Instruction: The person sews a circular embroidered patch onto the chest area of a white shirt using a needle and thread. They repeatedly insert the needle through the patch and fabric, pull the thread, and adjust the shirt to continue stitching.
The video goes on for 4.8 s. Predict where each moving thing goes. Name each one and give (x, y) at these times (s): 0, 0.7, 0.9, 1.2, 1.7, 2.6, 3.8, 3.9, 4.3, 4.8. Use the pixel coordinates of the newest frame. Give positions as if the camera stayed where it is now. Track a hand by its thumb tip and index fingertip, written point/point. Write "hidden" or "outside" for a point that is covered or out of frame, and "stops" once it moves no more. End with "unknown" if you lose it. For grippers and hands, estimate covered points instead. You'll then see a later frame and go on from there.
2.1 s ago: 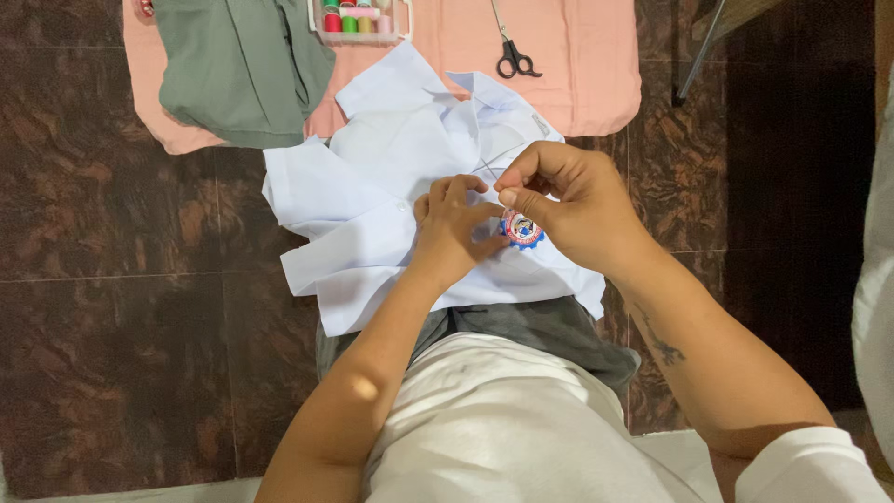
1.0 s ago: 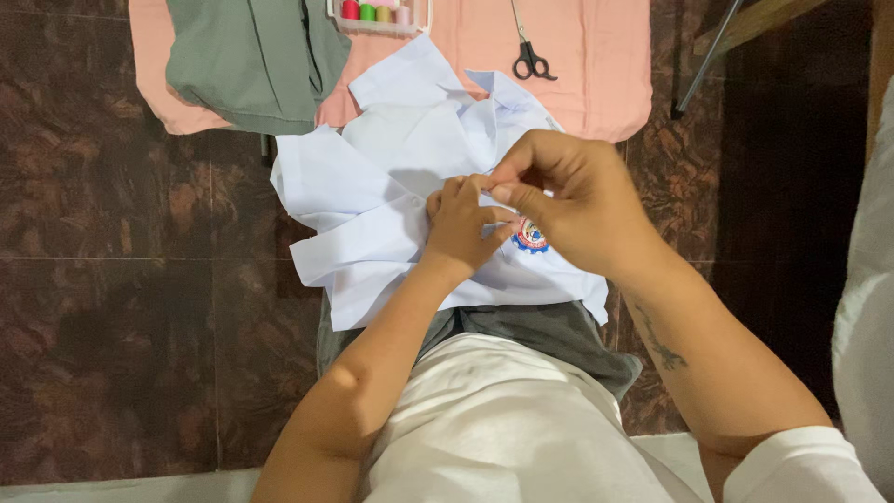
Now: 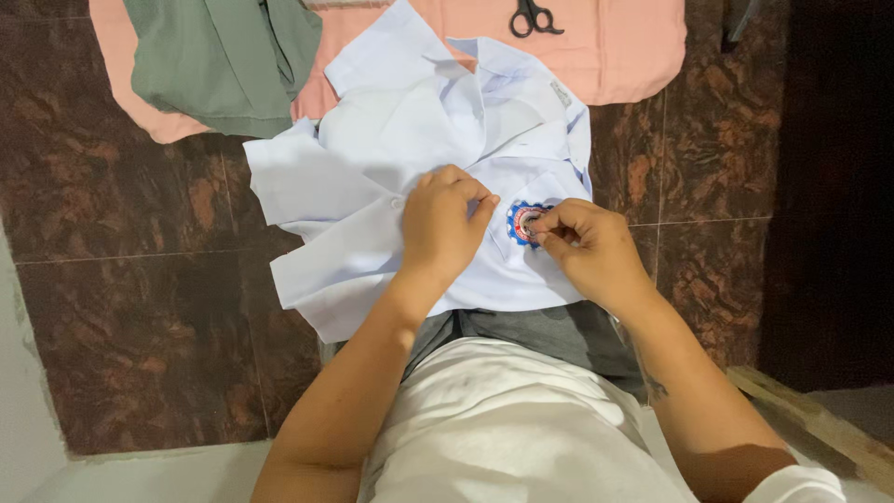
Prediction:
left hand: (494, 199)/(485, 204) (504, 203)/(495, 201) (501, 207)/(488, 206) (497, 203)/(485, 200) (497, 211)/(487, 205) (497, 206)/(481, 205) (489, 222)/(482, 219) (488, 218)/(484, 217) (494, 219)/(491, 214) (477, 238)/(498, 225)

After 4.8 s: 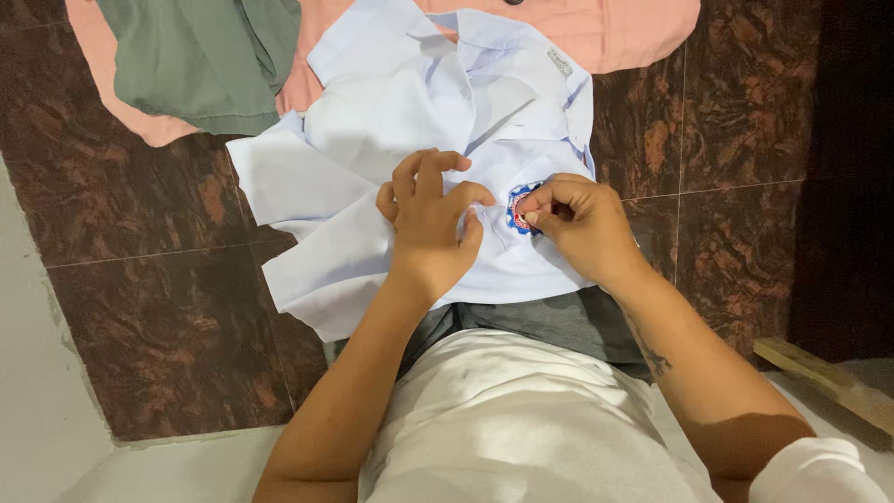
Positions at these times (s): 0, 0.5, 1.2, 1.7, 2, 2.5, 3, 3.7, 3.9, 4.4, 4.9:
left hand: (470, 222)/(489, 209) (497, 219)/(496, 209) (496, 215)/(495, 209) (495, 214)/(494, 210) (496, 213)/(495, 210) (495, 212)/(498, 204) (498, 221)/(497, 209) (488, 204)/(484, 205) (482, 200)/(485, 202) (484, 198)/(488, 203) (472, 209)/(475, 212)

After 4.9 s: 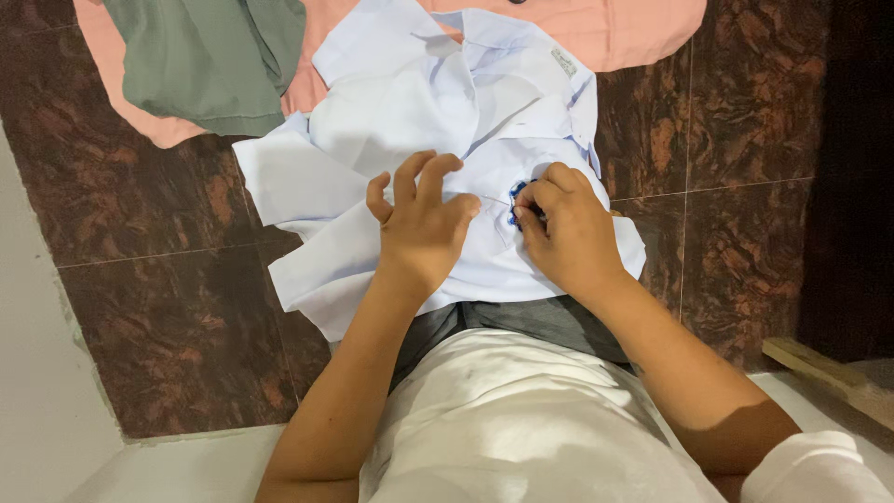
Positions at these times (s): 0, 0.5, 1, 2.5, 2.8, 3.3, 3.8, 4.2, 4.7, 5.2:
sewing needle with thread: (507, 205) (507, 206) (513, 203) (490, 178) (487, 173) (477, 178) (463, 173) (449, 181) (459, 204) (539, 163)
white shirt with round patch: (425, 161) (423, 162) (422, 162) (411, 170) (412, 171) (416, 178) (420, 173) (419, 171) (421, 169) (431, 172)
left hand: (469, 211)/(472, 213) (494, 213)/(486, 202) (468, 200)/(472, 203) (513, 234)/(495, 190) (510, 234)/(505, 187) (510, 229)/(507, 192) (509, 229)/(515, 191) (513, 225)/(516, 191) (514, 221)/(518, 185) (494, 224)/(506, 183)
right hand: (520, 214)/(524, 209) (518, 214)/(523, 209) (523, 205)/(520, 201) (494, 182)/(501, 184) (494, 182)/(498, 181) (487, 193)/(493, 193) (484, 199)/(484, 199) (468, 210)/(468, 206) (480, 234)/(483, 231) (540, 190)/(543, 184)

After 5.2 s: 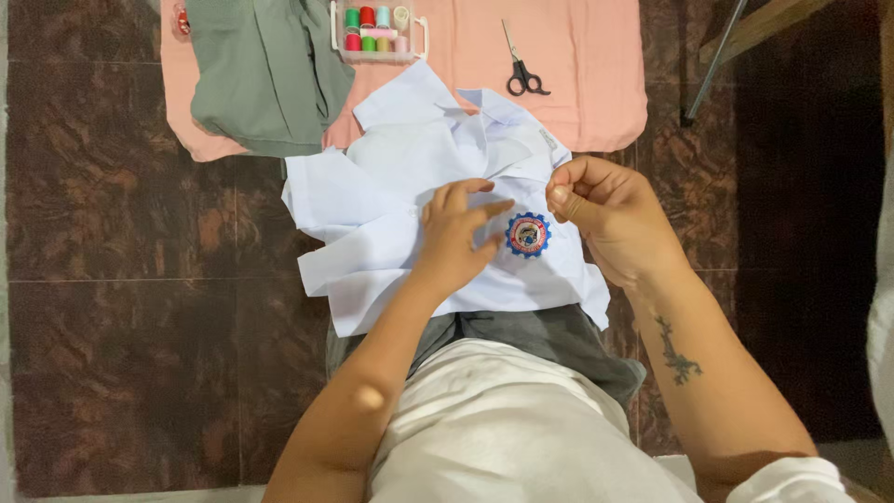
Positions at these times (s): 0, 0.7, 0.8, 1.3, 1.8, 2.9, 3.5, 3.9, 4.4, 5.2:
sewing needle with thread: (550, 173) (545, 152) (537, 146) (530, 139) (534, 142) (536, 146) (550, 138) (547, 139) (542, 136) (509, 134)
left hand: (497, 244)/(509, 209) (532, 193)/(541, 187) (535, 187)/(536, 184) (527, 189)/(525, 188) (519, 199)/(518, 197) (544, 202)/(525, 177) (531, 200)/(526, 196) (525, 194)/(526, 191) (527, 198)/(524, 191) (513, 207)/(516, 194)
right hand: (550, 193)/(552, 189) (552, 154)/(550, 154) (545, 155)/(543, 154) (533, 162)/(533, 160) (536, 165)/(537, 160) (536, 169)/(539, 164) (545, 160)/(547, 158) (541, 164)/(546, 159) (538, 162)/(542, 157) (513, 150)/(516, 145)

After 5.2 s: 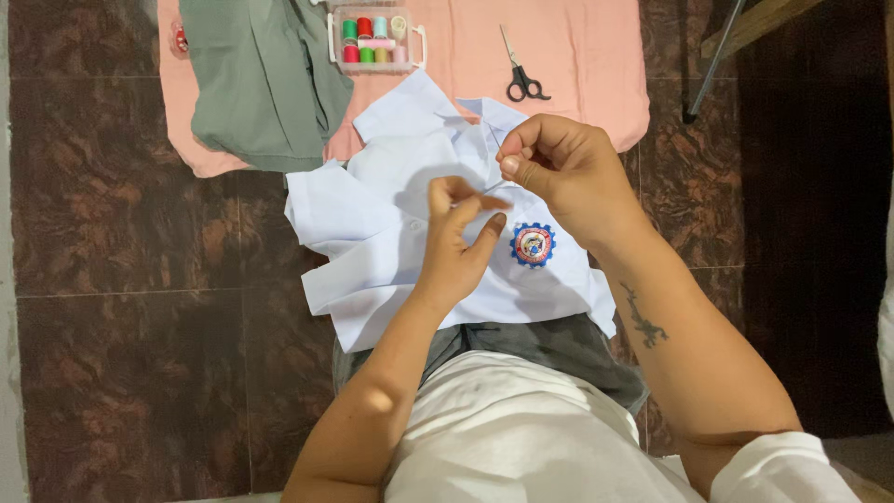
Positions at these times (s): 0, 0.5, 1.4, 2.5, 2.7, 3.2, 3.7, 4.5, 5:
sewing needle with thread: (496, 149) (560, 150) (522, 256) (523, 258) (523, 259) (516, 252) (516, 248) (521, 254) (521, 255)
left hand: (505, 220)/(508, 207) (504, 230)/(503, 231) (495, 228)/(490, 224) (493, 230)/(486, 227) (493, 230)/(486, 227) (499, 228)/(491, 225) (492, 224)/(490, 212) (492, 231)/(488, 226) (493, 231)/(487, 226)
right hand: (501, 165)/(504, 160) (564, 158)/(569, 155) (531, 260)/(527, 252) (532, 264)/(527, 254) (532, 263)/(529, 255) (523, 254)/(525, 251) (519, 252)/(523, 247) (527, 253)/(525, 252) (528, 256)/(527, 252)

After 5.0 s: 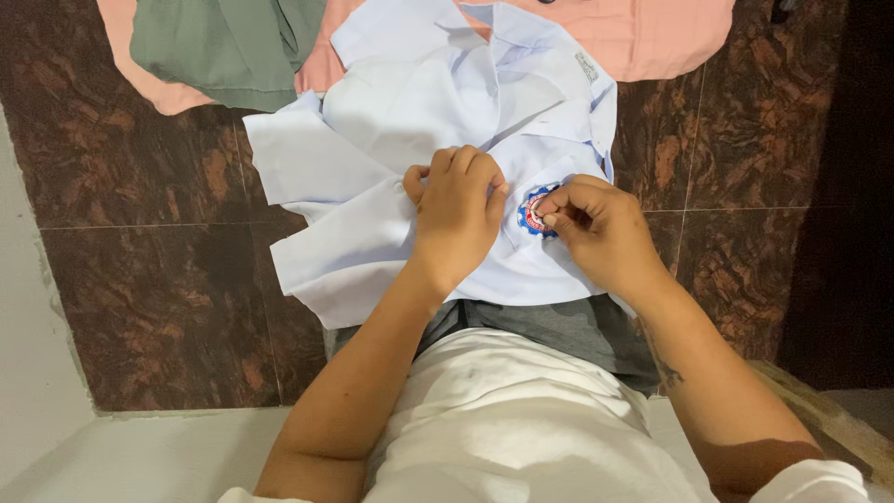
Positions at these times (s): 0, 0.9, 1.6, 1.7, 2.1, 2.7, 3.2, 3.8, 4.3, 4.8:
sewing needle with thread: (538, 217) (540, 217) (530, 213) (533, 213) (536, 213) (538, 214) (531, 205) (530, 193) (524, 195) (514, 186)
left hand: (504, 187)/(497, 182) (498, 206)/(484, 204) (503, 193)/(486, 190) (504, 189)/(485, 188) (504, 194)/(493, 191) (512, 198)/(501, 194) (520, 189)/(506, 189) (526, 191)/(513, 195) (522, 194)/(512, 195) (527, 188)/(509, 191)
right hand: (546, 218)/(545, 214) (550, 220)/(547, 214) (539, 215)/(538, 211) (542, 215)/(537, 210) (545, 215)/(542, 213) (547, 213)/(544, 212) (537, 208)/(537, 204) (542, 200)/(540, 192) (530, 207)/(531, 201) (516, 188)/(524, 187)

